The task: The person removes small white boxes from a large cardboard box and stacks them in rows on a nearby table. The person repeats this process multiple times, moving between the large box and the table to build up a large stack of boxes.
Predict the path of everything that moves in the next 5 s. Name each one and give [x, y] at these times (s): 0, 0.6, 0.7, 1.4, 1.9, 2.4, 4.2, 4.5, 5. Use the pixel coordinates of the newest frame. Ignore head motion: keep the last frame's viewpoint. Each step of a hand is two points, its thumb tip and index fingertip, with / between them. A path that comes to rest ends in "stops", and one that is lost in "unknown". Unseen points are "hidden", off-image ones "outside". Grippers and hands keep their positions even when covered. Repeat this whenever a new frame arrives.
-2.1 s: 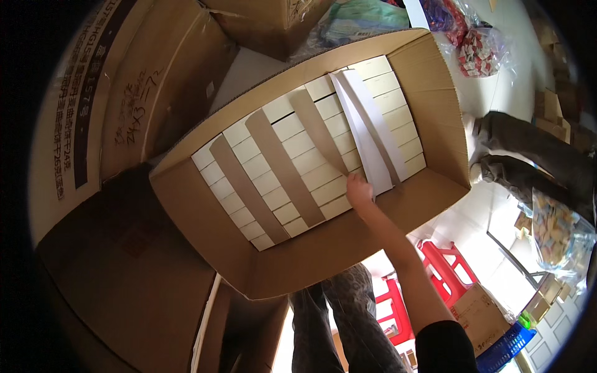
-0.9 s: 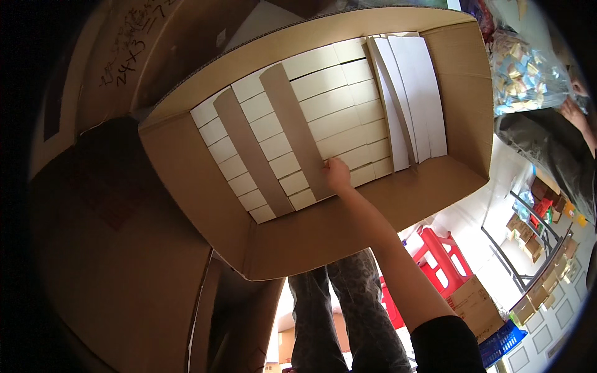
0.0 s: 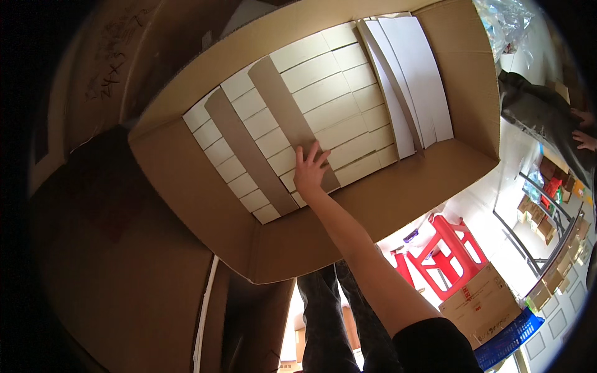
brown and white cardboard strip: [291, 121] [352, 103] [407, 88] hidden hidden hidden hidden hidden hidden
bunch of three small white boxes: [250, 104] [250, 104] [250, 104] [250, 104] [253, 106] [243, 126] [248, 107] [284, 91] [372, 110]
small white box with handle: [283, 161] [283, 161] [283, 161] [283, 161] [288, 159] [293, 146] stops
small white box with handle: [289, 180] [289, 180] [289, 180] [289, 180] [299, 175] [304, 165] stops
small white box with handle: [274, 143] [274, 143] [274, 143] [274, 143] [277, 142] hidden hidden hidden [286, 112]
left hand: [302, 372]/[308, 372] [299, 369]/[303, 372] [298, 360]/[301, 362] [292, 196]/[314, 202] [290, 199]/[309, 197] [281, 201]/[307, 192] [240, 147]/[259, 139] [268, 130]/[278, 132] [351, 124]/[334, 125]
right hand: [301, 167]/[299, 146] [411, 158]/[406, 145] [460, 146]/[456, 134] [262, 85]/[253, 63] [259, 82]/[253, 64] [268, 124]/[261, 79] [261, 115]/[238, 88] [311, 99]/[313, 63] [406, 114]/[406, 101]

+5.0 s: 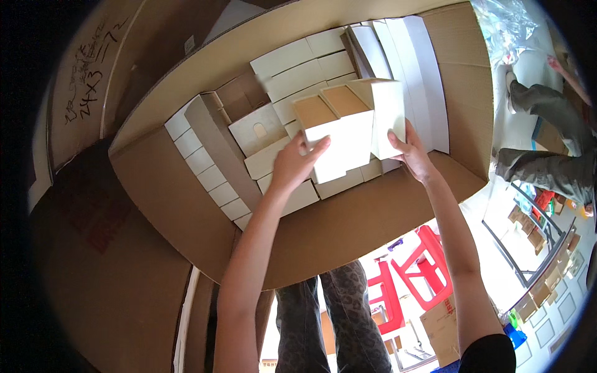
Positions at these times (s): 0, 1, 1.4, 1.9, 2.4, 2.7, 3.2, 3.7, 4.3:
bunch of three small white boxes: [351, 129] [362, 139] [355, 140] [355, 139] [348, 137] [350, 137] [347, 137] [371, 135] [371, 135]
small white box with handle: [265, 159] [265, 159] [275, 156] [262, 159] [279, 169] [290, 150] [261, 166] [310, 166] [294, 162]
left hand: [329, 141]/[314, 138] [325, 145]/[315, 141] [264, 178]/[252, 152] [233, 171]/[239, 161] [278, 168]/[269, 162] [269, 154]/[270, 152] [262, 174]/[220, 162] [292, 174]/[282, 158] [272, 204]/[272, 190]
right hand: [389, 131]/[393, 114] [392, 136]/[396, 133] [379, 137]/[391, 126] [378, 138]/[394, 123] [374, 136]/[389, 123] [374, 135]/[388, 122] [373, 133]/[387, 120] [341, 202]/[341, 200] [289, 198]/[284, 190]

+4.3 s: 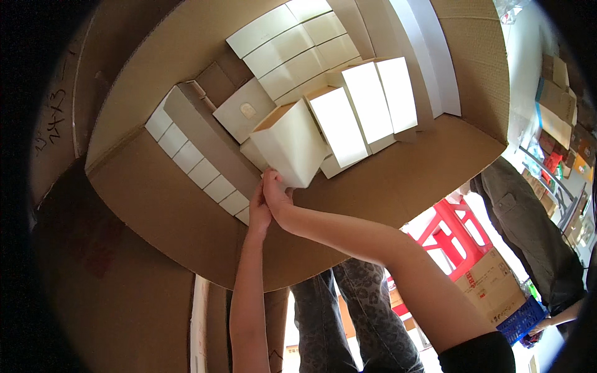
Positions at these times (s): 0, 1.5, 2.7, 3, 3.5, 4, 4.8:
bunch of three small white boxes: [367, 103] [367, 103] [367, 103] [367, 103] [367, 103] [367, 103] [385, 91]
small white box with handle: [291, 143] [319, 105] [328, 114] [323, 115] [325, 111] [325, 110] [308, 111]
small white box with handle: hidden [285, 144] [299, 133] [292, 134] [296, 133] [307, 136] [289, 130]
small white box with handle: [245, 110] [245, 110] [255, 122] [249, 124] [244, 171] [279, 178] [277, 154]
left hand: [274, 193]/[271, 177] [281, 152]/[260, 135] [253, 127]/[224, 100] [245, 119]/[222, 101] [212, 166]/[223, 168] [262, 174]/[268, 168] [256, 154]/[240, 150]
right hand: [291, 183]/[284, 175] [309, 168]/[307, 131] [301, 166]/[288, 153] [297, 167]/[284, 156] [305, 176]/[285, 143] [316, 169]/[305, 139] [410, 94]/[423, 85]

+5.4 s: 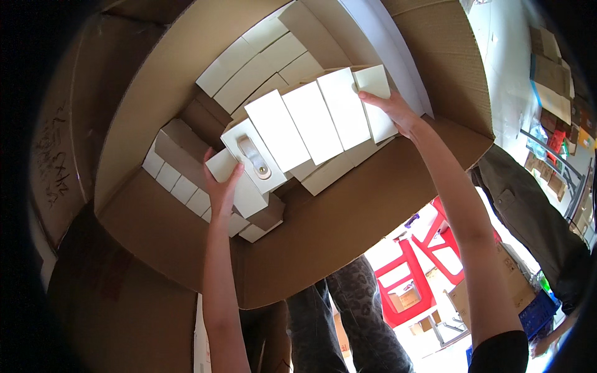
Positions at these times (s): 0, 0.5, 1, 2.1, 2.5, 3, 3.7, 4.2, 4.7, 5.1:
bunch of three small white boxes: [343, 109] [427, 190] hidden outside outside outside [442, 363] [451, 359] stops
small white box with handle: [277, 131] [232, 270] hidden outside outside outside [455, 364] [462, 362] stops
small white box with handle: [253, 156] [193, 249] outside outside outside outside [458, 341] [462, 331] [463, 338] [465, 345]
small white box with handle: [237, 183] [164, 314] hidden outside outside outside [469, 344] [473, 333] stops
left hand: [242, 163]/[212, 150] [226, 287]/[174, 252] unknown
right hand: [358, 97]/[363, 90] [453, 230]/[469, 172] unknown

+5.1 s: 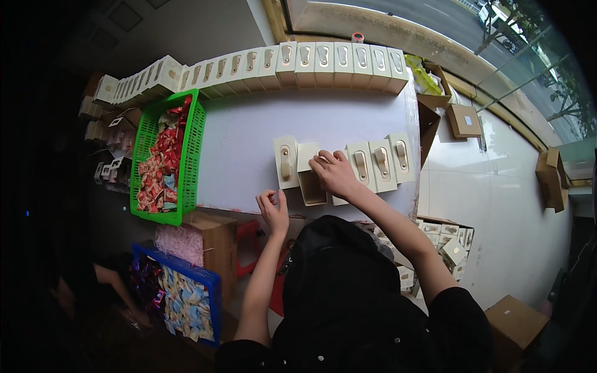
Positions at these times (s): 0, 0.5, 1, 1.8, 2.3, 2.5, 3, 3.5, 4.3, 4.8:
bunch of three small white boxes: [382, 165] [382, 165] [382, 165] [381, 166] [379, 163] [364, 131] [251, 36] [240, 49] [235, 52] [232, 54]
small white box with handle: [340, 191] [340, 191] [340, 191] [338, 178] [332, 173] [307, 135] [207, 47] [203, 61] [201, 62] [198, 63]
small white box with handle: [311, 174] [314, 183] [315, 176] [315, 177] [310, 171] [285, 132] [200, 49] [194, 62] [187, 64] [184, 61]
small white box with handle: [286, 162] [286, 162] [287, 162] [294, 185] [289, 177] [262, 139] [183, 55] [180, 64] [172, 69] [169, 69]
left hand: [280, 192]/[273, 191] [284, 187]/[267, 174] [312, 202]/[282, 163] [294, 207]/[286, 190] [303, 189]/[281, 167] [274, 153]/[254, 128] [189, 61]/[186, 53] [188, 71]/[178, 66] [193, 81]/[182, 67] [190, 87]/[190, 66]
right hand: [321, 174]/[314, 161] [312, 152]/[316, 149] [391, 137]/[403, 121] [403, 180]/[410, 154] [391, 181]/[408, 148] [379, 154]/[402, 121] [264, 48]/[291, 24] [251, 54]/[280, 36] [246, 53]/[267, 42] [253, 52]/[282, 44]

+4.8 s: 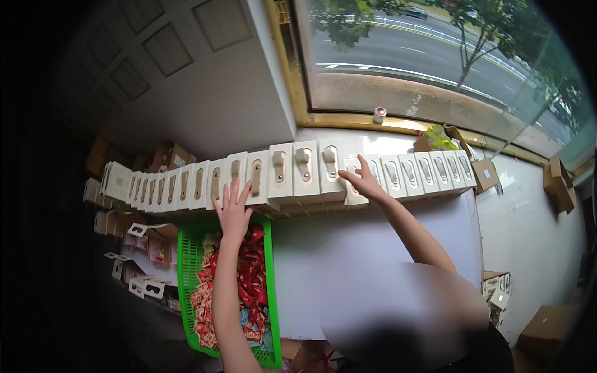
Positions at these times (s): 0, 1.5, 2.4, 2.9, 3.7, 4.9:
right hand: [340, 174]/[361, 156] [375, 368]/[370, 364] outside outside outside outside

